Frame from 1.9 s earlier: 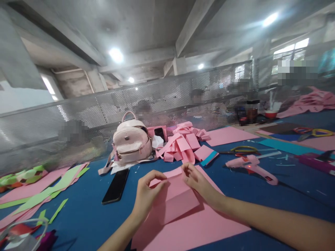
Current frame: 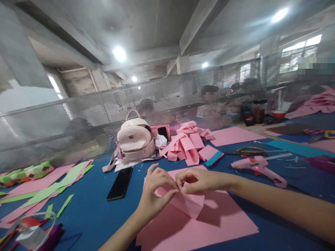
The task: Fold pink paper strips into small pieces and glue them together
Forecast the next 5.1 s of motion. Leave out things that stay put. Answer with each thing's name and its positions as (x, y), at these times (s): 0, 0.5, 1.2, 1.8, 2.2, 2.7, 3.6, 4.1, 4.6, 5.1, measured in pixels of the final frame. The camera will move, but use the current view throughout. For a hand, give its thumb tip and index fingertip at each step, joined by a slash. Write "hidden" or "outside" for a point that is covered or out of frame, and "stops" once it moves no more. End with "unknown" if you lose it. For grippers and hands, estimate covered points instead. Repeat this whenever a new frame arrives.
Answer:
folded pink paper piece: (186, 200) (186, 202) (170, 179) (179, 173) (181, 175) (181, 175) (179, 175) (181, 173) (181, 177) (181, 176)
left hand: (180, 188)/(177, 192) (177, 185)/(174, 189) (170, 177)/(165, 169) (177, 186)/(181, 183) (178, 187)/(180, 186) (177, 186)/(179, 189) (177, 185)/(176, 189) (175, 183)/(174, 186) (171, 181)/(172, 187) (171, 181)/(173, 185)
right hand: (185, 194)/(185, 194) (181, 193)/(182, 193) (172, 188)/(174, 186) (177, 184)/(178, 183) (176, 188)/(179, 186) (175, 187)/(176, 187) (176, 184)/(179, 185) (176, 182)/(178, 183) (176, 184)/(176, 185) (176, 183)/(176, 185)

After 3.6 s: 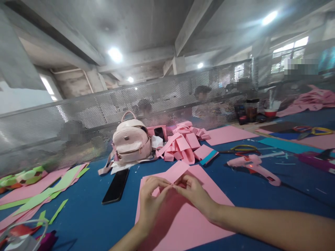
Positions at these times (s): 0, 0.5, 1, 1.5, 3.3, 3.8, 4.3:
left hand: (172, 185)/(171, 190) (170, 183)/(170, 187) (166, 182)/(167, 188) (166, 181)/(168, 186) unknown

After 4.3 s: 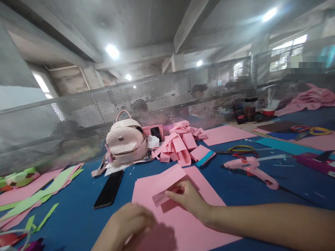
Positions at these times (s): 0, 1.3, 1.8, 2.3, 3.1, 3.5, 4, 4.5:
folded pink paper piece: (168, 183) (171, 169) (168, 170) (168, 169) (169, 168) stops
right hand: (164, 191)/(167, 190) (167, 179)/(170, 183) (167, 181)/(170, 184) (166, 179)/(169, 185) (165, 182)/(169, 191) (165, 182)/(170, 190) (166, 182)/(170, 187) (169, 176)/(173, 183)

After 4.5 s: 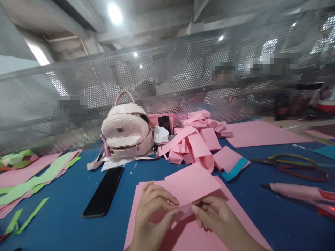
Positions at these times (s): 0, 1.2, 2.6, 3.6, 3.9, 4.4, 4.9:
folded pink paper piece: (192, 187) (190, 187) (195, 185) (203, 191) (203, 190) (199, 191) (198, 190)
left hand: (175, 206)/(174, 215) (167, 195)/(172, 206) (173, 200)/(175, 205) (175, 204)/(176, 204) (176, 205)/(175, 208) (181, 215)/(178, 215) (181, 216)/(181, 219)
right hand: (188, 203)/(190, 208) (189, 202)/(190, 207) (190, 199)/(192, 210) (185, 215)/(174, 211) (187, 213)/(178, 218) (192, 206)/(187, 225) (193, 205)/(189, 218)

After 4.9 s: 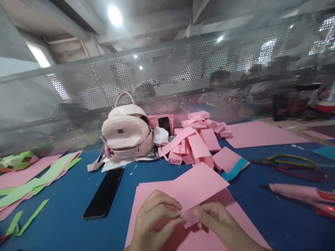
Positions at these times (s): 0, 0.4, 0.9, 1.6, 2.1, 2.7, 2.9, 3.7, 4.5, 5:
folded pink paper piece: (198, 190) (199, 191) (199, 191) (200, 189) (200, 190) (192, 190) (192, 190) (191, 190) (190, 198) (169, 162)
left hand: (181, 217)/(181, 219) (181, 213)/(180, 212) (180, 213)/(179, 218) (182, 215)/(181, 223) (181, 215)/(180, 227) (178, 210)/(177, 216) (172, 202)/(174, 206) (158, 193)/(158, 214) (190, 226)/(183, 190) (155, 178)/(154, 167)
right hand: (193, 206)/(189, 219) (191, 208)/(188, 225) (192, 208)/(189, 224) (184, 213)/(184, 215) (182, 220)/(180, 208) (188, 211)/(191, 219) (189, 211)/(193, 219) (188, 211)/(192, 219) (190, 216)/(186, 218) (195, 202)/(187, 191)

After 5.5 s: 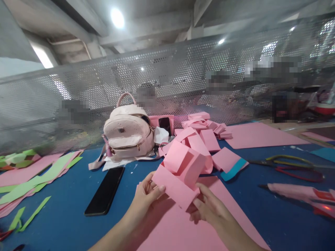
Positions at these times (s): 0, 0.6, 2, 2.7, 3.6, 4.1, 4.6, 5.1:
folded pink paper piece: (179, 174) (183, 186) (184, 181) (182, 200) (183, 223) (186, 230) (189, 235) (190, 237)
left hand: (166, 184)/(165, 174) (171, 198)/(162, 167) (170, 194)/(173, 180) (174, 212)/(183, 204) (178, 224)/(184, 225) (178, 220)/(181, 221) (181, 230)/(186, 232) (181, 231)/(185, 235)
right hand: (192, 195)/(186, 186) (189, 199)/(185, 205) (194, 206)/(191, 209) (193, 208)/(193, 210) (188, 218)/(190, 215) (186, 214)/(185, 213) (191, 222)/(193, 221) (194, 223)/(199, 223)

